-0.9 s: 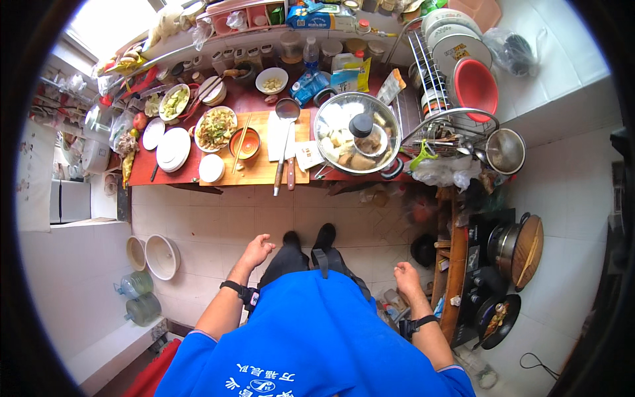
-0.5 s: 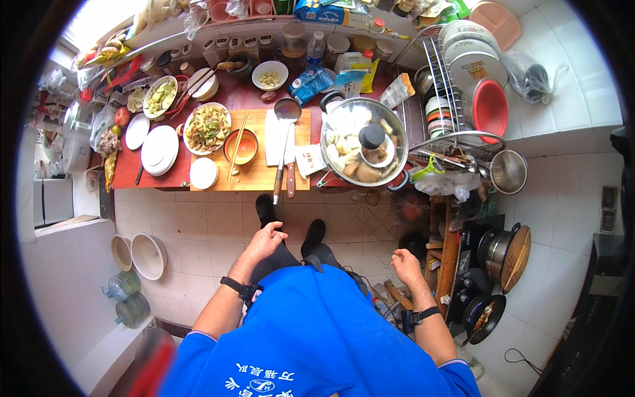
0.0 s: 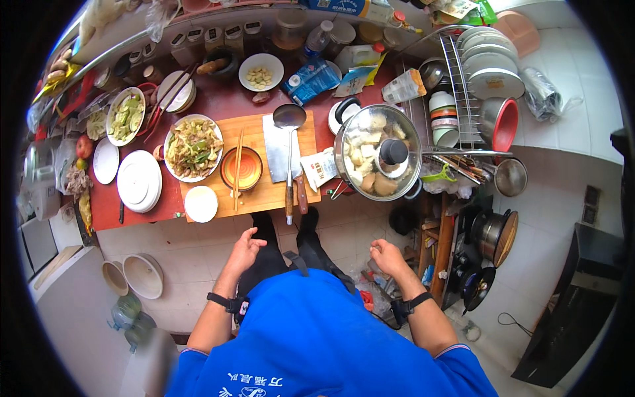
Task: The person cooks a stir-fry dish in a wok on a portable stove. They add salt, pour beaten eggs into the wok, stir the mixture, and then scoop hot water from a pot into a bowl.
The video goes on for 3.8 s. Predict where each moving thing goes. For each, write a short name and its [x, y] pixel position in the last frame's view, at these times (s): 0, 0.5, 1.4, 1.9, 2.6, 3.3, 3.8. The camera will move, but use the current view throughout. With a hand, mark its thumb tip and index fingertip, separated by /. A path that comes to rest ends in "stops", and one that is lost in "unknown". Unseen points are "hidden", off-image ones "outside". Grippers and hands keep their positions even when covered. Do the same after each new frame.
left hand: [256, 242]/[256, 229] [257, 239]/[255, 229] [257, 244]/[255, 233] [245, 244]/[244, 232] [301, 265]/[308, 260] [242, 272]/[259, 274] [227, 264]/[241, 259]
right hand: [371, 250]/[374, 244] [369, 251]/[369, 249] [382, 240]/[382, 240] [354, 270]/[354, 270] [296, 297]/[286, 295] [226, 304]/[224, 294] [271, 289]/[281, 279]

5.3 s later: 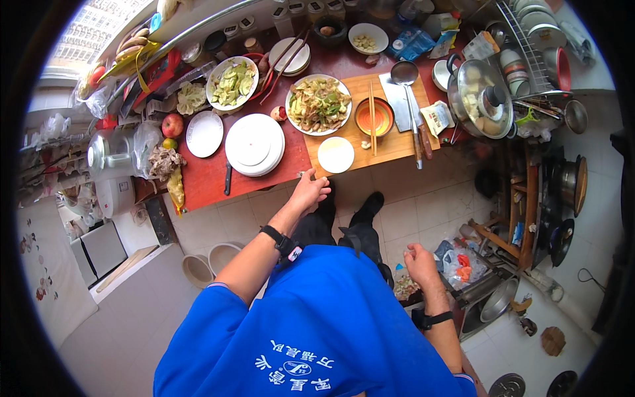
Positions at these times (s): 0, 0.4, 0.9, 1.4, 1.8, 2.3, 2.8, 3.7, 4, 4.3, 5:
left hand: [324, 178]/[314, 171] [328, 172]/[320, 156] [326, 173]/[321, 159] [339, 191]/[344, 182] [349, 204]/[350, 191] [429, 249]/[437, 242] unknown

